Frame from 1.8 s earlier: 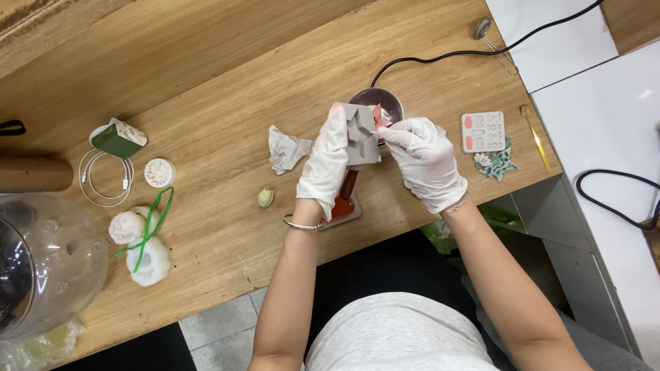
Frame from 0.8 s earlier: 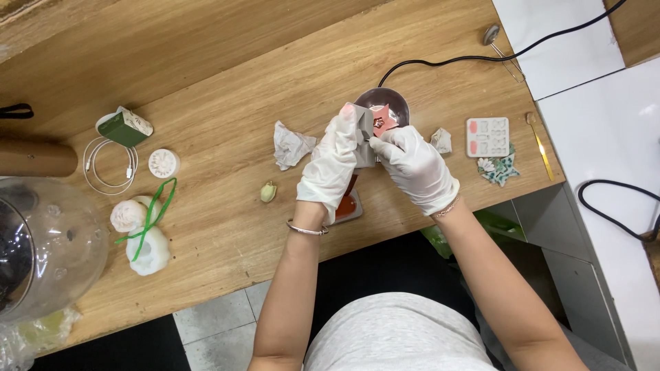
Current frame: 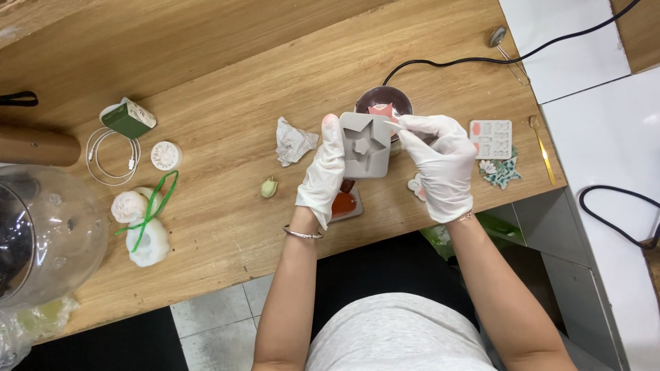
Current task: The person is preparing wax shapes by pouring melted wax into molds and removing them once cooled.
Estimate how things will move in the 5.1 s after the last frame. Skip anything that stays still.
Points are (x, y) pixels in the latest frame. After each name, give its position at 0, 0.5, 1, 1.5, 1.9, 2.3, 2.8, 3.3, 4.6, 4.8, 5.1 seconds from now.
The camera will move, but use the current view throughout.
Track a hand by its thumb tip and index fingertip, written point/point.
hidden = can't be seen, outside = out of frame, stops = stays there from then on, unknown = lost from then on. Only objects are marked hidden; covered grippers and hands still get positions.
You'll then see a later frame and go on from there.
grey star mold: (364, 145) (374, 149) (312, 197) (377, 198) (390, 194) (403, 172) (385, 201) (386, 220) (402, 220) stops
gold spoon: (542, 149) (542, 149) (542, 149) (542, 149) (542, 149) (542, 149) (542, 149) (557, 151) (410, 143) (416, 127) (417, 136)
melting pot with wooden handle: (384, 111) (384, 111) (384, 111) (384, 111) (384, 111) (384, 111) (384, 111) (384, 111) (395, 131) stops
small white paper scrap: (392, 124) (384, 113) (425, 149) (517, 166) (528, 161) stops
left hand: (329, 118)/(370, 124) (364, 141)/(366, 119) (306, 196)/(308, 181) (320, 191)/(370, 187) (373, 194)/(384, 180) (399, 188)/(397, 163) (378, 208)/(374, 188) (384, 221)/(369, 203) (317, 243)/(318, 233) stops
right hand: (400, 133)/(404, 124) (384, 120)/(393, 125) (430, 147)/(433, 147) (524, 167)/(524, 168) (493, 172)/(495, 169) (405, 186)/(417, 169) (433, 128)/(436, 121) (552, 168)/(575, 166) (417, 145)/(423, 143) stops

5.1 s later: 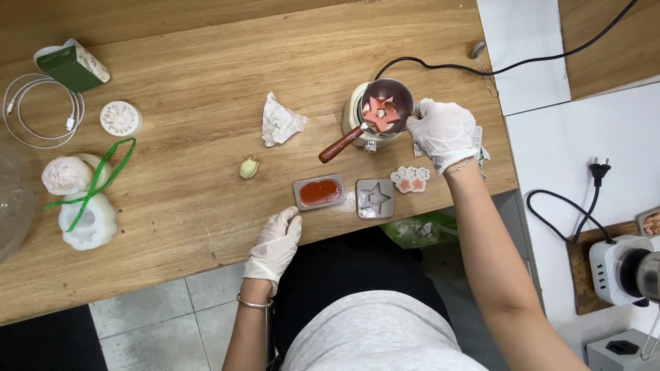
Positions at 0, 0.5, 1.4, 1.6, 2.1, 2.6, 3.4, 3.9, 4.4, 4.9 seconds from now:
white multi-cavity mold: (476, 139) (476, 139) (476, 139) (476, 139) (476, 139) (456, 140) (438, 139) (409, 133) (410, 130) (406, 148)
small pink wax piece: (456, 127) (456, 127) (456, 127) (456, 127) (449, 129) (443, 131) (412, 125) (404, 126) (403, 135) (404, 141)
small pink wax piece: hidden hidden hidden hidden hidden (442, 150) (414, 161) (402, 162) hidden hidden
left hand: (299, 220)/(296, 211) (299, 220)/(295, 212) (303, 215)/(296, 209) (305, 216)/(297, 208) (308, 221)/(296, 215) (324, 225)/(310, 218) (404, 140)/(405, 134) (398, 142)/(399, 134) (394, 151)/(394, 140) (379, 153)/(393, 149)
right hand: (404, 121)/(414, 121) (407, 117)/(417, 115) (404, 126)/(409, 125) (389, 126)/(405, 126) (451, 137)/(456, 134) (454, 131)/(466, 132) (444, 118)/(465, 100) (404, 140)/(417, 113) (403, 148)/(416, 120) (401, 156)/(417, 123)

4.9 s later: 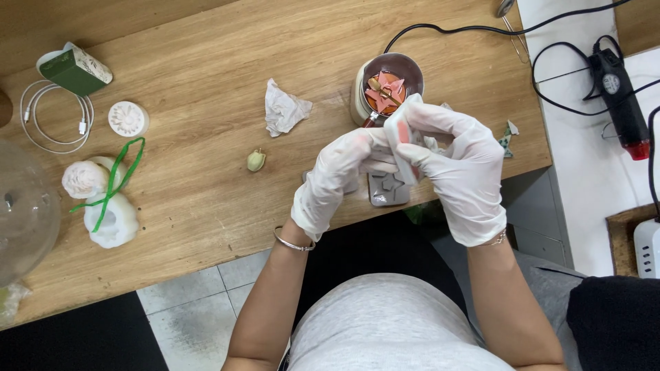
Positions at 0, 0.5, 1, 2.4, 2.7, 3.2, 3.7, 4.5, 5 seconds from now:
white multi-cavity mold: (404, 140) (409, 135) (411, 146) (348, 140) (349, 130) (357, 114) (366, 108) (377, 100) (394, 94)
small pink wax piece: (403, 131) (395, 141) (414, 143) (403, 81) hidden hidden hidden hidden hidden
small pink wax piece: hidden hidden hidden (349, 172) (356, 163) (366, 151) (376, 151) (394, 131) (390, 131)
left hand: (376, 145)/(393, 139) (384, 128)/(389, 148) (399, 137)/(404, 145) (310, 141)/(319, 156) (315, 143)/(323, 135) (345, 146)/(352, 137) (362, 138)/(366, 128) (384, 130)/(376, 118) (390, 135)/(389, 115)
right hand: (398, 150)/(415, 111) (387, 158)/(413, 119) (406, 159)/(416, 128) (417, 83)/(419, 76) (381, 141)/(385, 115) (364, 163)/(380, 135) (371, 160)/(380, 135) (392, 142)/(387, 131) (385, 136)/(394, 128)

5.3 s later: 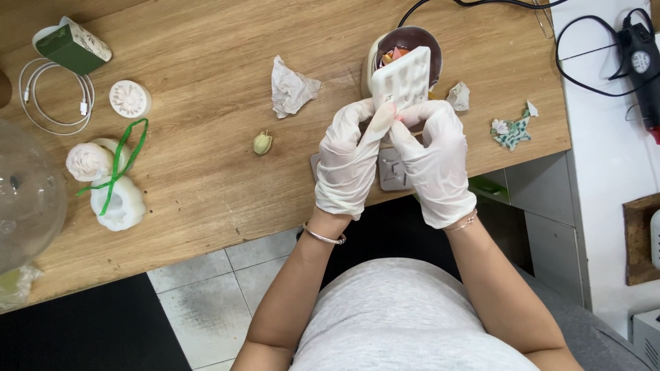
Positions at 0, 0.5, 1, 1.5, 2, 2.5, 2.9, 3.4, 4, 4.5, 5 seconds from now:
white multi-cavity mold: (402, 82) (391, 86) (328, 91) (354, 86) (380, 93) (348, 80) (383, 81) (383, 86) (368, 76) (391, 74) (369, 63)
small pink wax piece: (399, 116) (429, 110) (426, 62) hidden hidden hidden hidden hidden hidden hidden hidden
left hand: (391, 114)/(384, 107) (371, 107)/(375, 101) (328, 110)/(320, 95) (370, 116)/(347, 97) (391, 123)/(370, 116) (356, 110)/(344, 89) (365, 106)/(365, 96) (371, 102)/(369, 94) (378, 103)/(368, 74) (395, 105)/(380, 85) (375, 93)/(363, 80)
right hand: (391, 124)/(404, 122) (440, 103)/(430, 110) (436, 62)/(434, 63) (383, 123)/(391, 104) (406, 118)/(408, 110) (423, 60)/(420, 53) (406, 110)/(411, 93) (385, 112)/(392, 102) (415, 109)/(428, 82) (442, 103)/(429, 84) (416, 87)/(414, 77)

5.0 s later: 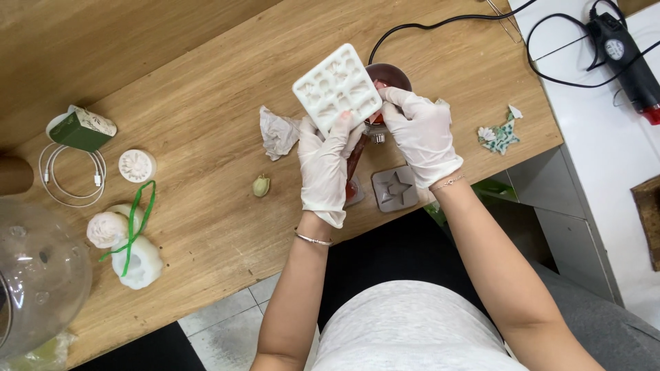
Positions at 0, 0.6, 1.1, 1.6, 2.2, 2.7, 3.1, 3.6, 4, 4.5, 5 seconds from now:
white multi-cavity mold: (337, 91) (342, 86) (386, 82) (407, 75) (462, 73) (580, 99) (544, 67) (494, 66) stops
gold spoon: (396, 108) (396, 108) (396, 108) (396, 108) (396, 108) (396, 108) (396, 108) (396, 108) (396, 108) (389, 99) (383, 114)
left hand: (347, 117)/(335, 106) (313, 111)/(333, 100) (370, 112)/(356, 92) (384, 112)/(369, 80) (370, 99)/(371, 77) (390, 98)/(401, 54) (382, 146)/(359, 99) (342, 187)/(308, 156) (342, 190)/(321, 158) (305, 218)/(296, 196) (309, 220)/(304, 202)
right hand: (385, 104)/(382, 95) (389, 102)/(380, 88) (401, 96)/(393, 90) (425, 91)/(423, 78) (480, 94)/(475, 83) (597, 111)/(594, 105) (566, 74)/(559, 65) (518, 63)/(523, 55) (403, 127)/(415, 89) (385, 92)/(384, 90) (401, 113)/(396, 107)

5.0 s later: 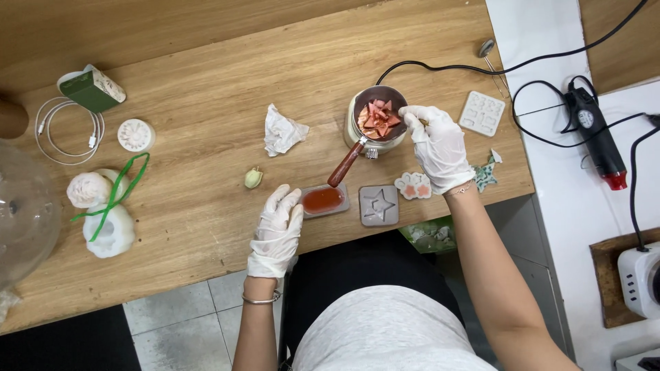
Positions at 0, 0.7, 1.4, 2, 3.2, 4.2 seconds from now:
gold spoon: (390, 118) (392, 126) (397, 126) (393, 127) (404, 123) (407, 110)
right hand: (406, 120)/(402, 115) (403, 128)/(399, 122) (411, 128)/(406, 123) (410, 130)/(401, 124) (417, 131)/(411, 123) (421, 121)/(418, 112)

